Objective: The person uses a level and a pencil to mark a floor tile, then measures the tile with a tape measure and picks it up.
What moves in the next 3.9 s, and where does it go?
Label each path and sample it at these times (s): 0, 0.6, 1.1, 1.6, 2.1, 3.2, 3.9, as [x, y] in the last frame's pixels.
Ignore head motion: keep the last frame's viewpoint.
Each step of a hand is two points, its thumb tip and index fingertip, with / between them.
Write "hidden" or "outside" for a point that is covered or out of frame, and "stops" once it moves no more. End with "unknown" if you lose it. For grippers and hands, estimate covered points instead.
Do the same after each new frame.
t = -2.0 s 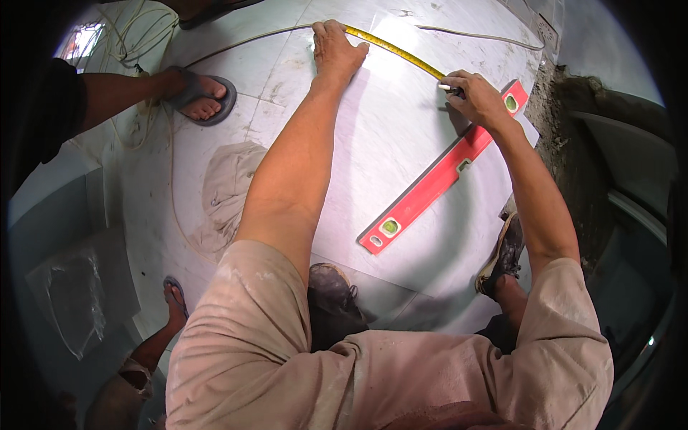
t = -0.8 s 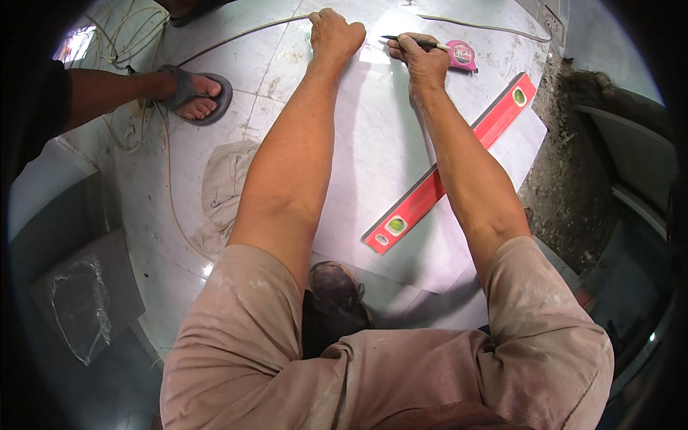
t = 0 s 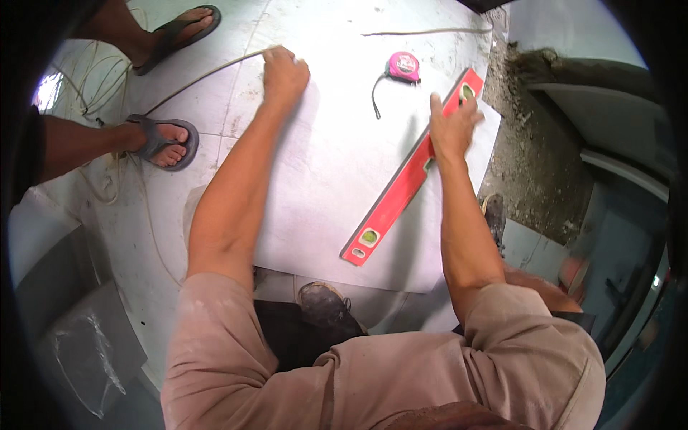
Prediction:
pink tape measure: [403, 67] [403, 67] [403, 67] [403, 67] [403, 67] [403, 67] [387, 72]
red spirit level: [415, 168] [357, 138] [334, 127] [330, 126] [325, 127] [318, 128] [310, 132]
black marking pencil with white end: [463, 102] [373, 70] [379, 64] [386, 67] [386, 65] [387, 64] [395, 51]
left hand: [304, 64]/[294, 59] [366, 190]/[333, 145] [333, 170]/[310, 129] [329, 171]/[308, 131] [325, 169]/[306, 129] stops
right hand: [434, 98]/[463, 94] [354, 86]/[392, 56] [354, 68]/[379, 53] [360, 69]/[370, 55] [356, 68]/[366, 55] [356, 68]/[365, 58] [381, 39]/[372, 47]

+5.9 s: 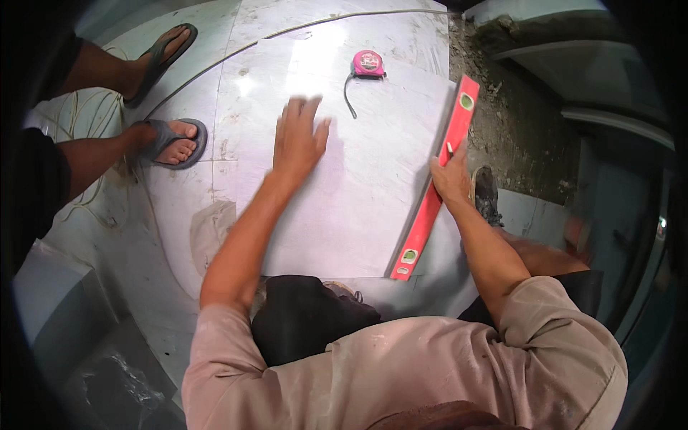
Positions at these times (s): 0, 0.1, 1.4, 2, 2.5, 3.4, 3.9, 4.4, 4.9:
pink tape measure: [368, 64] [368, 64] [415, 230] [416, 233] [419, 232] [399, 203] [398, 214] stops
red spirit level: [442, 177] [447, 186] [452, 201] stops
black marking pencil with white end: [451, 153] [455, 163] [389, 91] [360, 68] [446, 99] [412, 115] [394, 130] [395, 129] [402, 128]
left hand: [328, 135]/[320, 111] [336, 112]/[331, 86] [395, 243]/[397, 220] [394, 246]/[396, 219] [398, 245]/[398, 221] [389, 220]/[376, 195] [384, 232]/[378, 206] [381, 230]/[378, 206] [378, 234]/[374, 207]
right hand: [428, 156]/[463, 136] [438, 166]/[471, 149] [383, 85]/[380, 83] [358, 67]/[356, 67] [444, 94]/[442, 94] [411, 108]/[404, 112] [391, 119]/[386, 137] [388, 120]/[391, 138] [392, 119]/[391, 129]

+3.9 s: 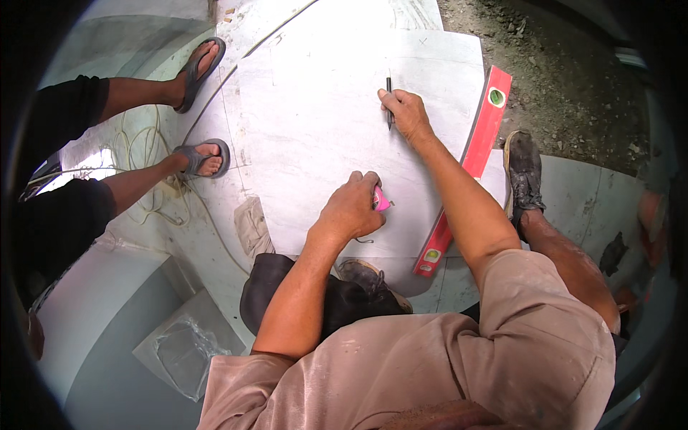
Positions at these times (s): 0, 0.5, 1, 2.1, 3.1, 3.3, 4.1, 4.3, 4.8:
black marking pencil with white end: [389, 102] [388, 101] [396, 98] [371, 74] [356, 81] [356, 80] [360, 75] stops
left hand: [377, 216]/[373, 189] [374, 214]/[373, 189] [372, 219]/[371, 190] [369, 219]/[367, 192] [367, 218]/[366, 192] [366, 217]/[365, 192] [364, 221]/[364, 195] stops
right hand: [380, 92]/[385, 111] [376, 95]/[388, 111] [379, 92]/[387, 101] [358, 72]/[359, 73] [349, 77]/[350, 76] [349, 77]/[349, 75] [350, 72]/[353, 71] stops

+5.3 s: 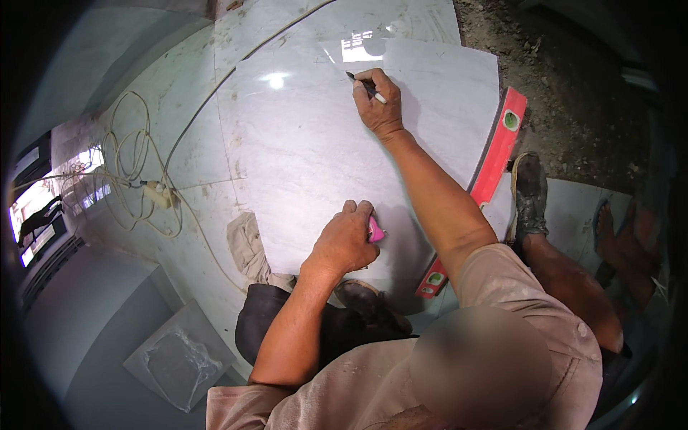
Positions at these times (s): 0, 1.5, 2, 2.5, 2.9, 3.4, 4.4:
pink tape measure: [374, 230] [360, 226] [380, 222] stops
black marking pencil with white end: [367, 87] [364, 84] [385, 82] [377, 85] stops

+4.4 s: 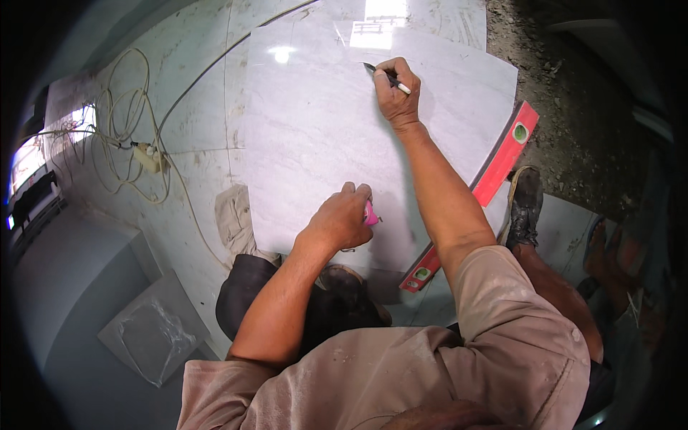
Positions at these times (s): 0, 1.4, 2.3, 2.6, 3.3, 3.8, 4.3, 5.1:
pink tape measure: [370, 214] [371, 213] [371, 214] [372, 214] [370, 216] [371, 215] [371, 214] [385, 211]
black marking pencil with white end: [387, 77] [388, 78] [385, 79] [381, 78] [382, 79] [387, 80] [380, 81] [399, 65]
right hand: [382, 72]/[383, 73] [382, 73]/[383, 74] [379, 73]/[380, 74] [376, 73]/[377, 73] [377, 74]/[379, 75] [381, 75]/[383, 75] [375, 76]/[377, 76] [392, 53]/[389, 59]

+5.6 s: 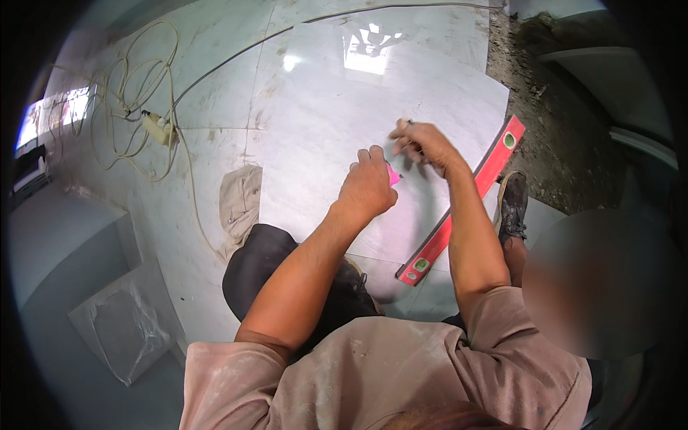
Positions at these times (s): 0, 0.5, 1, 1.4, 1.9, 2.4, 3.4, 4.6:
pink tape measure: [391, 175] [410, 146] [514, 132] [528, 140] [512, 138] [536, 151] [536, 151] hidden
black marking pencil with white end: [409, 127] [429, 132] [532, 137] [543, 144] [525, 144] [539, 164] hidden hidden
left hand: [388, 191]/[377, 160] [398, 177]/[384, 140] [387, 169]/[379, 172] [390, 176]/[376, 175] [411, 176]/[398, 172] [316, 101]/[295, 105] [256, 127]/[257, 135] outside
right hand: [401, 122]/[398, 137] [414, 144]/[419, 143] [517, 132]/[524, 134] [532, 141]/[540, 145] [528, 146]/[528, 148] [486, 134]/[497, 123] [486, 145]/[491, 150] unknown

